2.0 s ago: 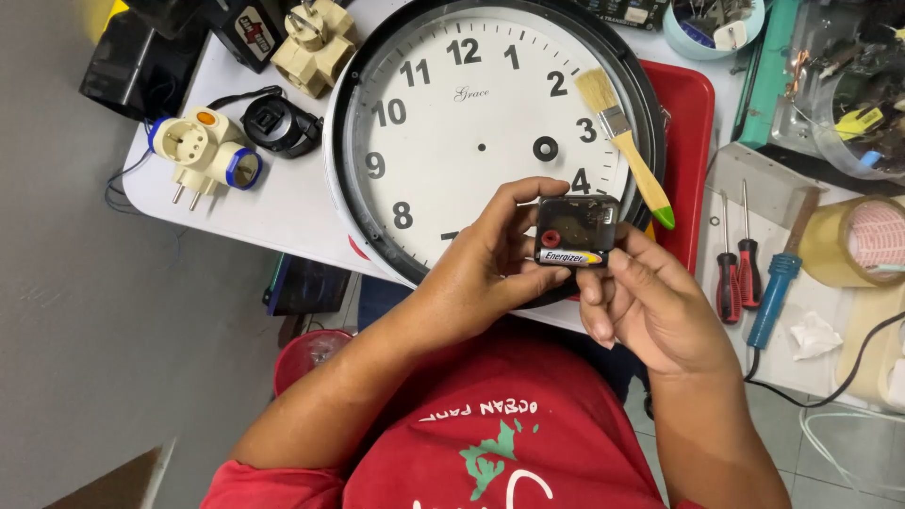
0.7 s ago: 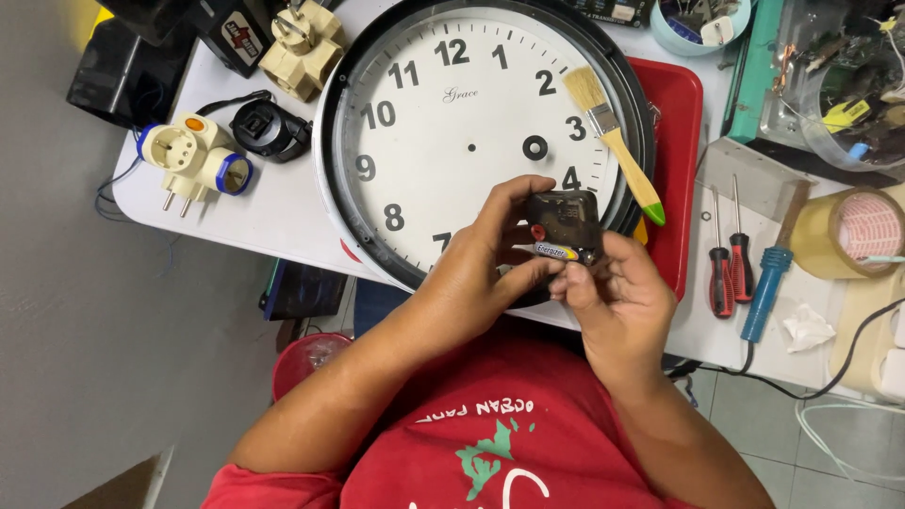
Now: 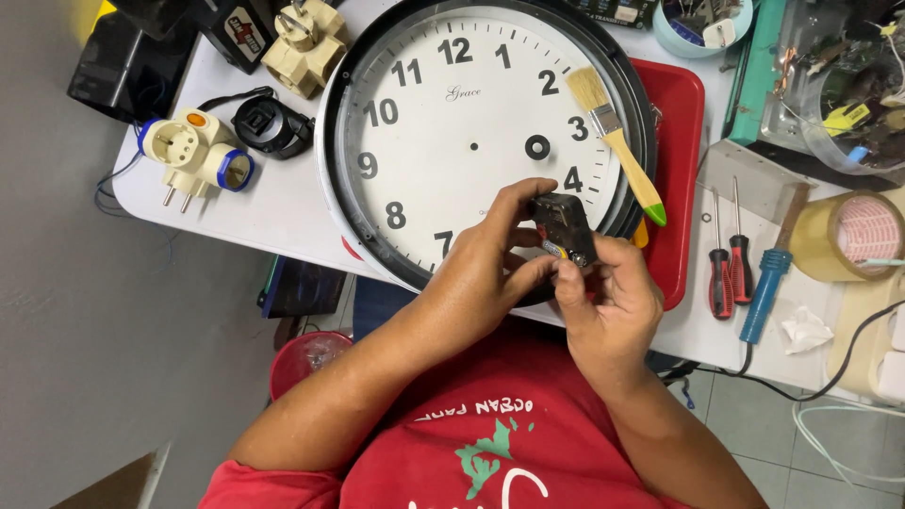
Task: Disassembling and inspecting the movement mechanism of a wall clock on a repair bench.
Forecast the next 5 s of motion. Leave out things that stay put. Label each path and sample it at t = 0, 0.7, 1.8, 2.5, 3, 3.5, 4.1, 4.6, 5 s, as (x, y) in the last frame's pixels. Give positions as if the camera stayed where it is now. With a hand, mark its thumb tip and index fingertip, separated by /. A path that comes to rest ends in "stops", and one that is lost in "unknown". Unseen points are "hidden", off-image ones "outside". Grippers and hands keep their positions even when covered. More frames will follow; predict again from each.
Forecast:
black clock movement mechanism: (564, 229) (568, 228) (599, 207) (599, 208) (573, 219) (566, 215) (555, 219) (555, 218) (559, 212)
Energizer battery: (556, 250) (559, 251) (603, 241) (603, 241) (564, 246) (565, 245) (560, 246) (560, 247) (576, 234)
left hand: (556, 259)/(553, 187) (560, 261)/(555, 189) (562, 272)/(550, 168) (565, 275)/(555, 172) (568, 267)/(559, 174) (569, 262)/(553, 169) (566, 256)/(546, 201) (565, 255)/(547, 200) (560, 238)/(549, 218)
right hand: (564, 268)/(578, 244) (567, 263)/(583, 244) (637, 231)/(620, 233) (637, 232)/(617, 229) (584, 255)/(591, 247) (594, 249)/(600, 236) (577, 248)/(596, 213) (578, 245)/(594, 212) (583, 239)/(616, 208)

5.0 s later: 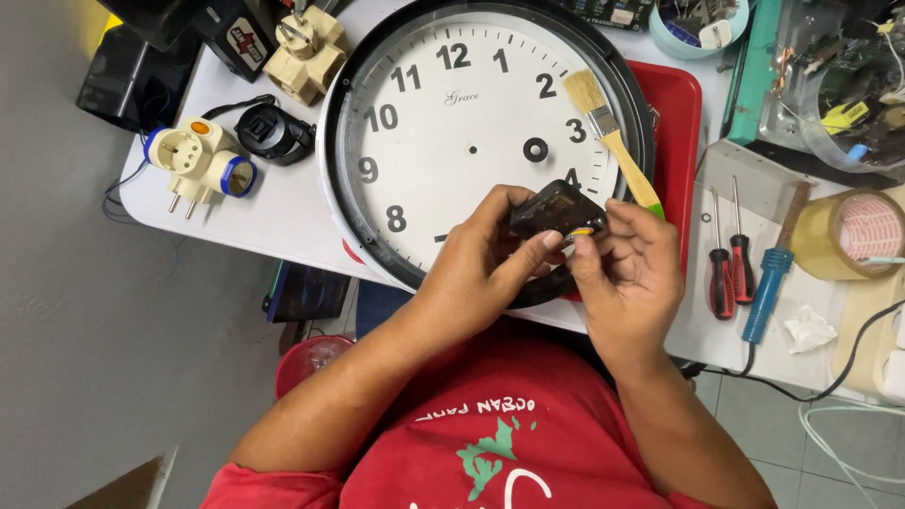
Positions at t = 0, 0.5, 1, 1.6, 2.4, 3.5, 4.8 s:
black clock movement mechanism: (556, 213) (544, 209) (542, 205) (544, 204) (535, 197) (521, 187) (527, 192)
Energizer battery: (573, 235) (566, 227) (624, 226) (582, 236) (548, 263) (584, 227) (547, 197)
left hand: (556, 239)/(545, 219) (552, 229)/(543, 214) (541, 216)/(541, 211) (545, 217)/(544, 207) (534, 212)/(530, 199) (520, 200)/(521, 187) (519, 200)/(528, 176)
right hand: (580, 240)/(612, 209) (574, 224)/(597, 203) (650, 227)/(663, 208) (603, 217)/(611, 194) (550, 236)/(566, 218) (582, 249)/(603, 237) (547, 229)/(533, 206)

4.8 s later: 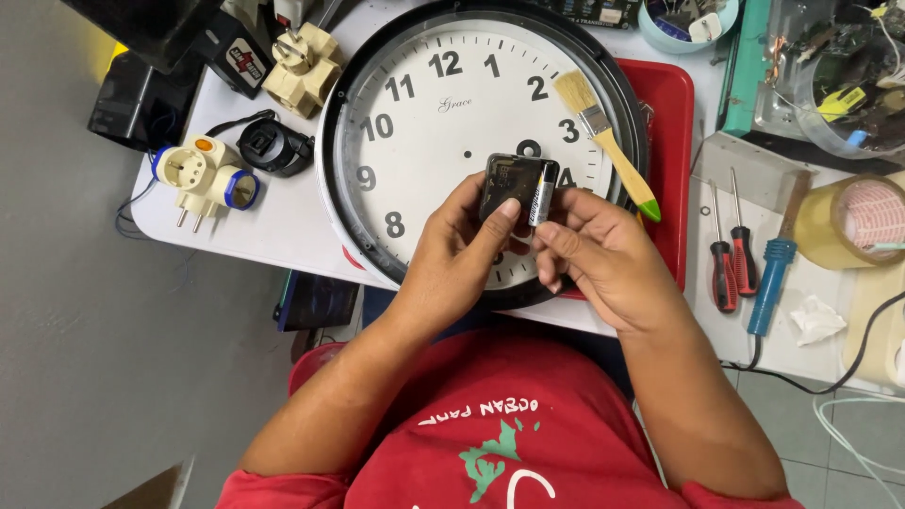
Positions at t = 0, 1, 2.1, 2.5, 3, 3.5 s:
left hand: (511, 202)/(520, 178) (529, 209)/(530, 182) (525, 215)/(525, 180) stops
right hand: (542, 230)/(528, 207) (546, 210)/(532, 207) (544, 219)/(533, 212) stops

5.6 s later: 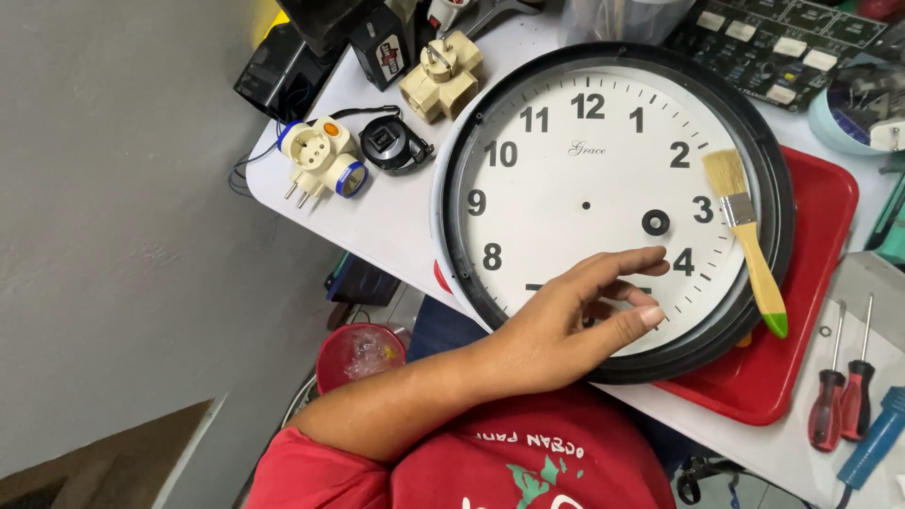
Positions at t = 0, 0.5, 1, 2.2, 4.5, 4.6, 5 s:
black clock movement mechanism: hidden hidden hidden (641, 251) hidden hidden (417, 347)
left hand: (652, 317)/(664, 252) (653, 320)/(668, 260) (653, 318)/(668, 259) (594, 256)/(638, 233) unknown

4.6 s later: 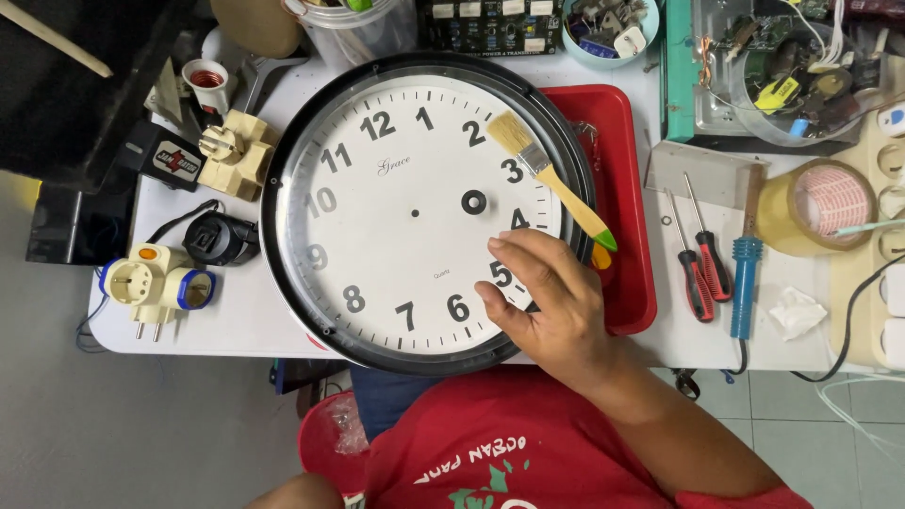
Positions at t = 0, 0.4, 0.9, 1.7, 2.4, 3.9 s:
black clock movement mechanism: hidden (223, 451) (450, 226) (458, 253) (452, 258) (436, 253)
Energizer battery: hidden hidden (475, 232) hidden hidden (499, 260)
right hand: (478, 283)/(490, 242) (484, 283)/(494, 246) (487, 276)/(504, 233) (487, 267)/(500, 236) (480, 271)/(487, 252) (514, 249)/(518, 225)

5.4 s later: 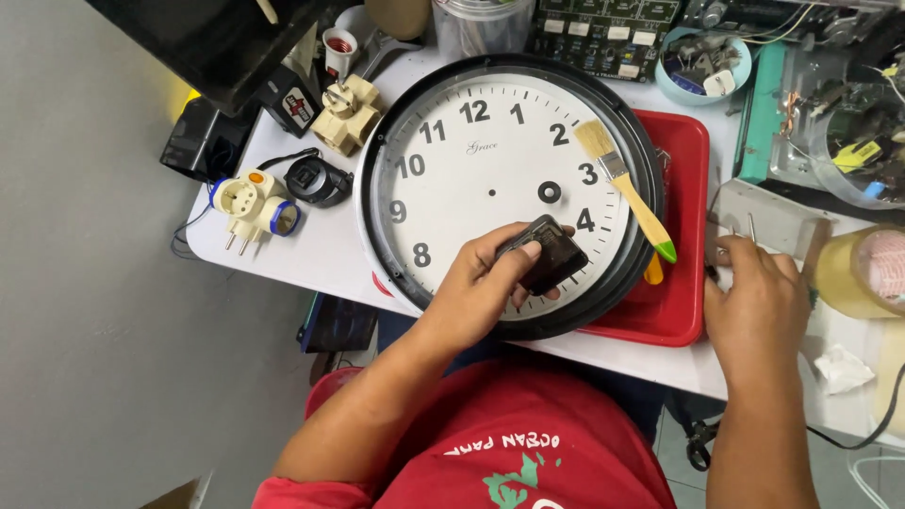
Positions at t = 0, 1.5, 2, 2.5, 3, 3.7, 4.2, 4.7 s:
black clock movement mechanism: (544, 254) (562, 272) (565, 264) (566, 246) (551, 222) (575, 233) (575, 238) (576, 241)
left hand: (535, 243)/(568, 238) (576, 263)/(588, 295) (565, 254)/(585, 272) (561, 247)/(557, 238) (539, 235)/(554, 214) (556, 244)/(570, 227) (555, 245)/(571, 219) (555, 242)/(567, 230)
right hand: (711, 274)/(723, 246) (567, 299)/(578, 246) (564, 287)/(563, 233) (580, 256)/(582, 233) (592, 241)/(572, 204) (591, 281)/(601, 195) (588, 281)/(593, 191) (581, 287)/(598, 201)

